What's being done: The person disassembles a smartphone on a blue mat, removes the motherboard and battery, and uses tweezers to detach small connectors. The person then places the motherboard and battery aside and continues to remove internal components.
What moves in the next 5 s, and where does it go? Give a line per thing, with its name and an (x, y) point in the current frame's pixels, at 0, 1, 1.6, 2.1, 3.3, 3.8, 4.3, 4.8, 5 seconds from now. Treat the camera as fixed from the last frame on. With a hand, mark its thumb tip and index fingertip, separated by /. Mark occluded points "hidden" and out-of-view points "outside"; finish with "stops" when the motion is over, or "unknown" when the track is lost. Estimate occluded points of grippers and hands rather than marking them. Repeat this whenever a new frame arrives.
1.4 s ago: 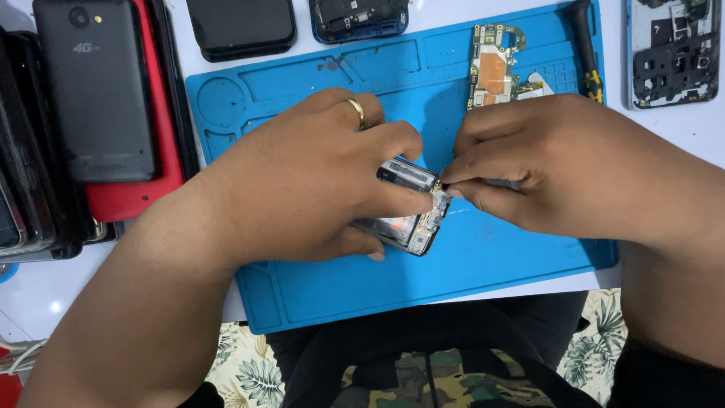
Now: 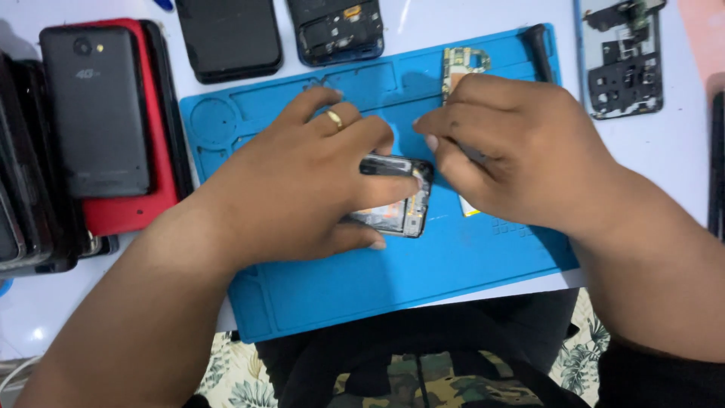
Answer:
small green circuit board: hidden hidden (435, 168) (435, 176) (437, 180) (432, 181) (422, 191) stops
left hand: (372, 249)/(407, 192) (363, 250)/(406, 159) (356, 238)/(398, 161) (358, 234)/(393, 180) (356, 237)/(388, 181) (358, 237)/(387, 180) (357, 236)/(389, 177) (357, 237)/(391, 175) (358, 238)/(386, 178)
right hand: (438, 142)/(424, 126) (657, 16)/outside (467, 186)/(445, 177) (454, 212)/(443, 145) (449, 214)/(435, 157) (444, 214)/(431, 163) (439, 220)/(428, 174) (426, 222)/(419, 172) (427, 219)/(416, 169)

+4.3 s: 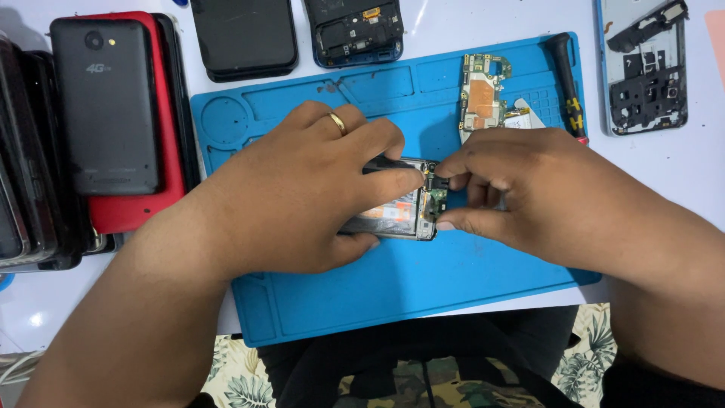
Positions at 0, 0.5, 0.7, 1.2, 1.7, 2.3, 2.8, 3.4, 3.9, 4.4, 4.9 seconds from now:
opened smartphone chassis: (394, 206) (394, 206) (394, 206) (398, 209) (403, 191) (404, 191) (404, 191) (407, 193) (404, 206) (404, 192) (406, 190)
curved metal tweezers: (526, 111) (526, 111) (526, 111) (526, 111) (526, 111) (526, 111) (526, 111) (526, 111) (545, 122) (543, 122) (589, 36)
silver screwdriver with red cap: (582, 142) (582, 142) (582, 142) (582, 142) (582, 142) (582, 142) (582, 142) (582, 142) (582, 142) (582, 214) (590, 205)
left hand: (368, 243)/(405, 184) (368, 244)/(408, 182) (370, 244)/(402, 185) (371, 241)/(405, 201) (374, 237)/(424, 213) (378, 231)/(427, 212) (375, 227)/(414, 216) (379, 234)/(425, 215) (368, 234)/(399, 187) (372, 233)/(403, 209) (377, 231)/(413, 206)
right hand: (452, 229)/(443, 181) (439, 231)/(434, 180) (440, 228)/(431, 176) (460, 218)/(446, 186) (476, 213)/(445, 191) (472, 209)/(444, 191) (472, 212)/(447, 194) (569, 62)/(585, 70) (552, 140)/(569, 141) (548, 142)/(568, 129) (600, 75)/(596, 82)

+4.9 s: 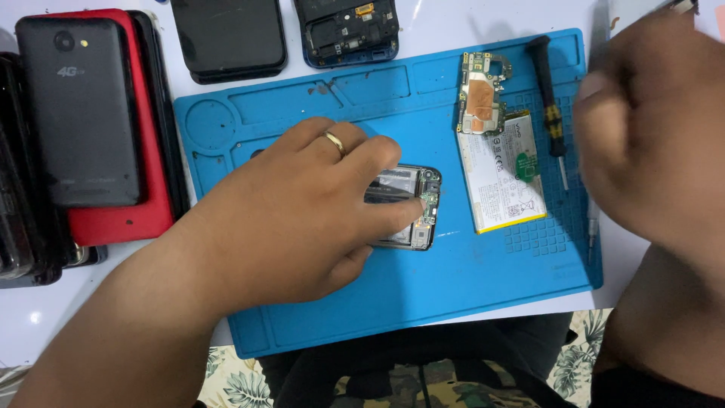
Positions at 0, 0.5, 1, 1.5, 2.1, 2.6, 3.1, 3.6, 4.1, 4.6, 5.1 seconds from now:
curved metal tweezers: (599, 45) (473, 105) (470, 113) (467, 113) (472, 109) (472, 109) (470, 110) (469, 108) (468, 107) (472, 106) (477, 103)
silver screwdriver with red cap: (592, 215) (607, 139) stops
right hand: (604, 76)/(600, 83) (457, 151)/(460, 92) (452, 160)/(461, 106) (450, 160)/(458, 115) (450, 158)/(458, 108) (450, 158)/(458, 109) (448, 159)/(456, 113) (447, 154)/(456, 108) (446, 156)/(455, 109) (447, 155)/(455, 107) (448, 150)/(458, 103)

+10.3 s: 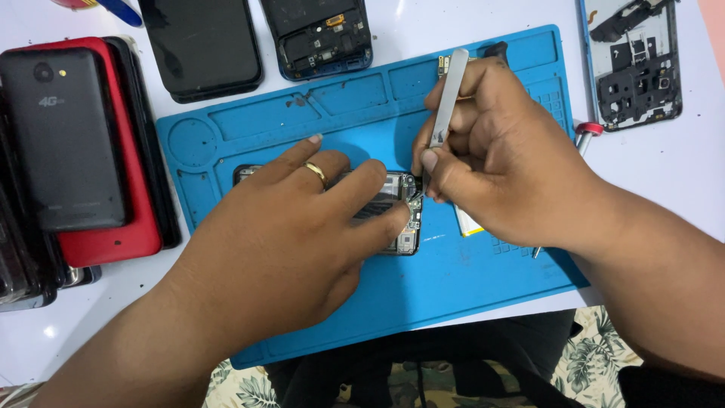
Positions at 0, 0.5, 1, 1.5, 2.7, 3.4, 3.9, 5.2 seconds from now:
curved metal tweezers: (443, 116) (443, 116) (443, 117) (443, 117) (443, 122) (443, 122) (444, 123) (471, 163)
right hand: (428, 158)/(432, 112) (428, 157)/(432, 112) (427, 158)/(429, 113) (431, 156)/(433, 112) (429, 165)/(432, 119) (428, 165)/(431, 121) (428, 166)/(433, 124) (426, 185)/(455, 158)

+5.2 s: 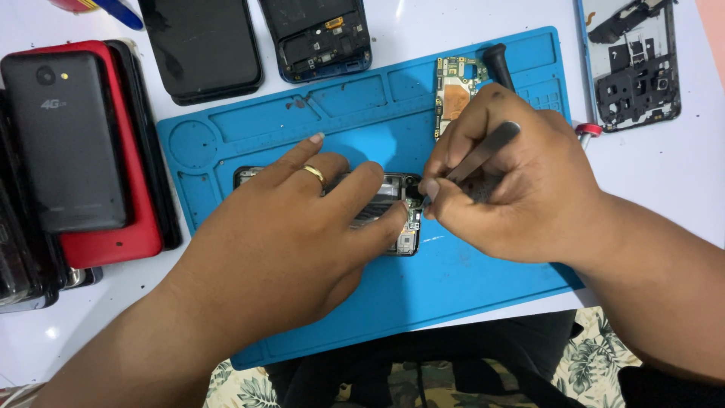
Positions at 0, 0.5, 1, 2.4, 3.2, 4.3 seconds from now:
curved metal tweezers: (470, 163) (470, 160) (484, 142) (494, 130) (475, 139) (520, 224)
left hand: (357, 249)/(394, 213) (358, 254)/(400, 210) (354, 257)/(394, 212) (365, 250)/(395, 223) (378, 233)/(388, 209) (398, 218)/(404, 189)
right hand: (425, 186)/(454, 159) (428, 184)/(456, 155) (446, 165)/(474, 135) (461, 154)/(481, 121) (443, 166)/(452, 134) (476, 237)/(496, 217)

